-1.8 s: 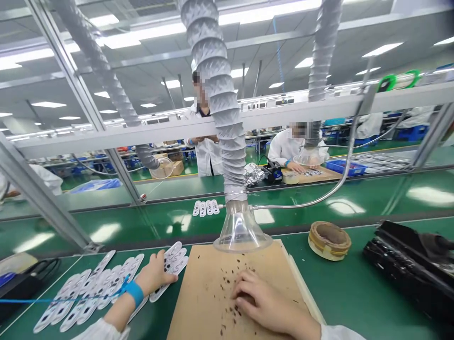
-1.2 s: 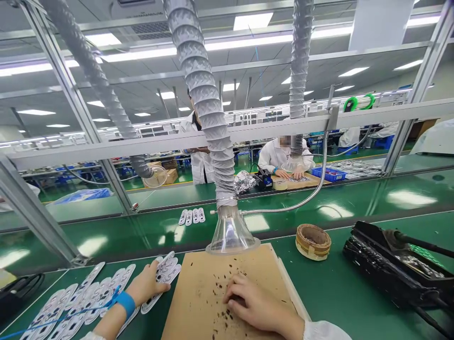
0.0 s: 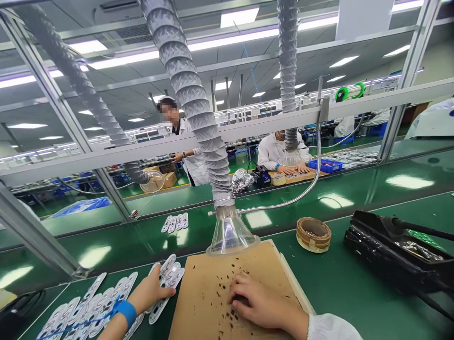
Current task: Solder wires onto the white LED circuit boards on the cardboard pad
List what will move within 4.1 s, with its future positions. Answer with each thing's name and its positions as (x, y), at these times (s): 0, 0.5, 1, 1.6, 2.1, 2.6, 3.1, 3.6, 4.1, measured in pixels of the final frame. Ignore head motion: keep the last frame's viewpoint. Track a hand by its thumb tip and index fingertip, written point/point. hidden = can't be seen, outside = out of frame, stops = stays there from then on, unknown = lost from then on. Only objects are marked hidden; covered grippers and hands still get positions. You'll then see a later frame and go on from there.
white oval LED circuit board: (169, 291) (166, 298) (173, 296) (182, 293) (210, 301) (212, 299) stops
white oval LED circuit board: hidden hidden hidden hidden (197, 314) (197, 311) (200, 303) (203, 296) (202, 303)
white oval LED circuit board: (167, 265) (165, 274) (169, 273) (175, 271) (197, 280) (202, 280) (206, 276) (198, 278) (200, 281)
right hand: (236, 305)/(229, 307) (231, 313)/(226, 310) (231, 311)/(227, 311) (230, 302)/(226, 306) (230, 295)/(226, 297) (221, 333)/(209, 319) (223, 324)/(214, 317) stops

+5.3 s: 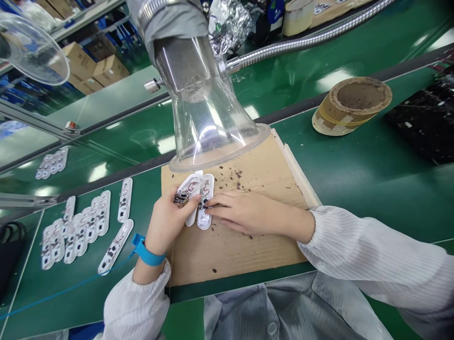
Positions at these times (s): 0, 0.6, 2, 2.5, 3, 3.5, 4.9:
white oval LED circuit board: (206, 201) (206, 202) (224, 196) (218, 196) (213, 189) (209, 182) (247, 174)
white oval LED circuit board: (192, 210) (194, 208) (184, 192) (184, 192) (203, 192) (197, 206) (238, 179)
white oval LED circuit board: (187, 191) (190, 191) (169, 187) (162, 203) (172, 201) (172, 201) (228, 185)
white oval LED circuit board: (116, 247) (116, 247) (116, 247) (116, 247) (116, 247) (132, 231) (217, 203)
left hand: (200, 194)/(190, 192) (203, 194)/(194, 190) (178, 185)/(177, 192) (167, 192)/(160, 206) (149, 206)/(150, 212) (133, 238)/(130, 240) (136, 205)/(128, 212)
right hand: (220, 219)/(206, 215) (220, 219)/(205, 215) (221, 207)/(221, 203) (219, 211)/(213, 208) (214, 197)/(202, 203) (203, 207)/(200, 207) (232, 206)/(225, 197)

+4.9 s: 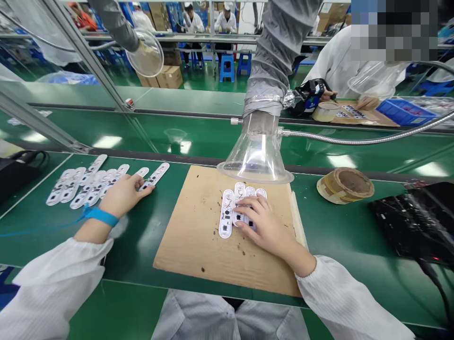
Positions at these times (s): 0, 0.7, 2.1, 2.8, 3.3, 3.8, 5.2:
white oval LED circuit board: (262, 200) (263, 203) (263, 209) (261, 216) stops
white oval LED circuit board: (250, 201) (252, 203) (248, 215) stops
white oval LED circuit board: (239, 203) (240, 207) (236, 215) stops
white oval LED circuit board: (155, 177) (217, 215) (214, 210) (213, 214) stops
black soldering iron: hidden hidden outside outside outside outside (304, 229)
thin silver solder wire: hidden hidden (186, 242) (185, 209) (184, 214) (185, 215) (181, 217)
left hand: (155, 186)/(143, 188) (218, 227)/(206, 228) (226, 210)/(225, 219) (213, 188)/(210, 192) (213, 191)/(210, 192) (213, 190)/(208, 193) (212, 197)/(208, 198)
right hand: (238, 220)/(234, 211) (227, 249)/(227, 219) (232, 227)/(239, 214) (281, 221)/(271, 222) (301, 221)/(296, 212) outside (301, 228)/(299, 228)

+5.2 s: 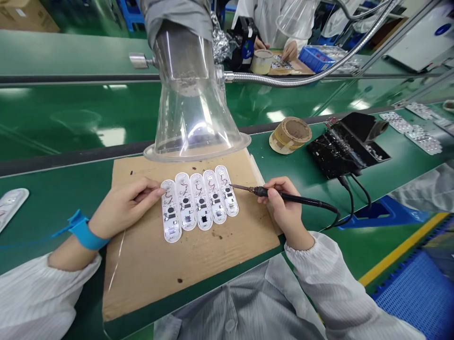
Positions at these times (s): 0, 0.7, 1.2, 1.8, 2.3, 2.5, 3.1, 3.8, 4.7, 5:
black soldering iron: (273, 194) (273, 195) (273, 195) (274, 196) (267, 196) (267, 196) (268, 198) (265, 196) (326, 164) (329, 160)
left hand: (162, 191)/(159, 194) (166, 190)/(162, 194) (169, 191)/(165, 196) (163, 188)/(161, 192) (165, 188)/(160, 194) (165, 188)/(161, 194) (163, 187)/(161, 193) (154, 184)/(154, 192) (156, 186)/(157, 191) unknown
right hand: (266, 188)/(264, 188) (264, 189)/(261, 188) (264, 188)/(262, 188) (267, 189)/(264, 190) (261, 191)/(258, 192) (260, 190)/(259, 191) (263, 190)/(260, 191) (261, 186)/(259, 191) (319, 161)/(316, 160) (320, 159)/(319, 156)

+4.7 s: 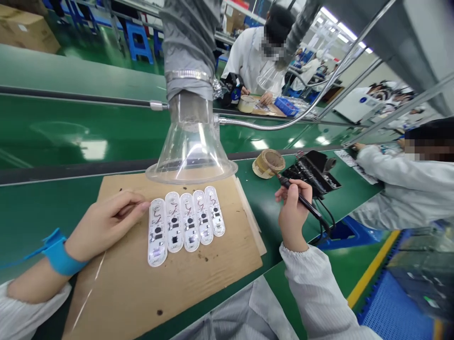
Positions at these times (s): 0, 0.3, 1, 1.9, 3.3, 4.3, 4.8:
black soldering iron: (292, 190) (294, 186) (245, 222) (244, 221) (237, 233) (233, 228) (233, 229)
thin silver solder wire: (101, 261) (103, 258) (106, 252) stops
right hand: (289, 186)/(287, 185) (290, 184)/(290, 182) (240, 216)/(239, 218) (240, 217)/(238, 218) (228, 232)/(226, 232) (225, 221)/(223, 222) (224, 223)/(222, 224)

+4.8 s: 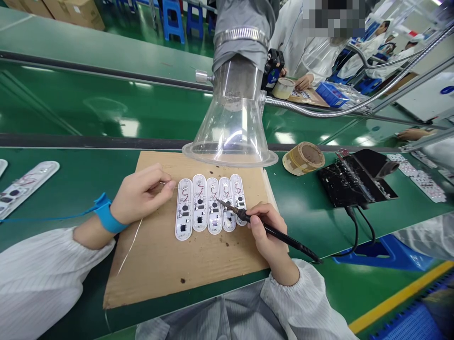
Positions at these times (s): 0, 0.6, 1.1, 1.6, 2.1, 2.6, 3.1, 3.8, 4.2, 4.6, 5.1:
black soldering iron: (259, 223) (261, 223) (257, 223) (254, 224) (251, 231) (254, 231) (254, 223) (281, 179) (256, 198) (248, 205) (245, 205)
thin silver solder wire: (141, 222) (141, 221) (141, 220) (140, 221) (141, 222) (141, 221) (141, 221) (137, 222) (132, 217) stops
left hand: (171, 181)/(167, 190) (168, 179)/(163, 188) (167, 179)/(163, 189) (170, 180)/(166, 190) (171, 180)/(166, 190) (170, 180)/(166, 190) (170, 180)/(166, 190) (164, 183)/(154, 186) (160, 184)/(148, 188) (161, 183)/(151, 189) (165, 184)/(156, 191)
right hand: (250, 215)/(247, 215) (253, 215)/(250, 216) (248, 216)/(246, 215) (243, 219)/(241, 215) (240, 224)/(238, 226) (243, 225)/(240, 226) (245, 221)/(245, 215) (281, 170)/(271, 180) (251, 194)/(246, 194) (239, 204)/(236, 202) (235, 205)/(233, 203)

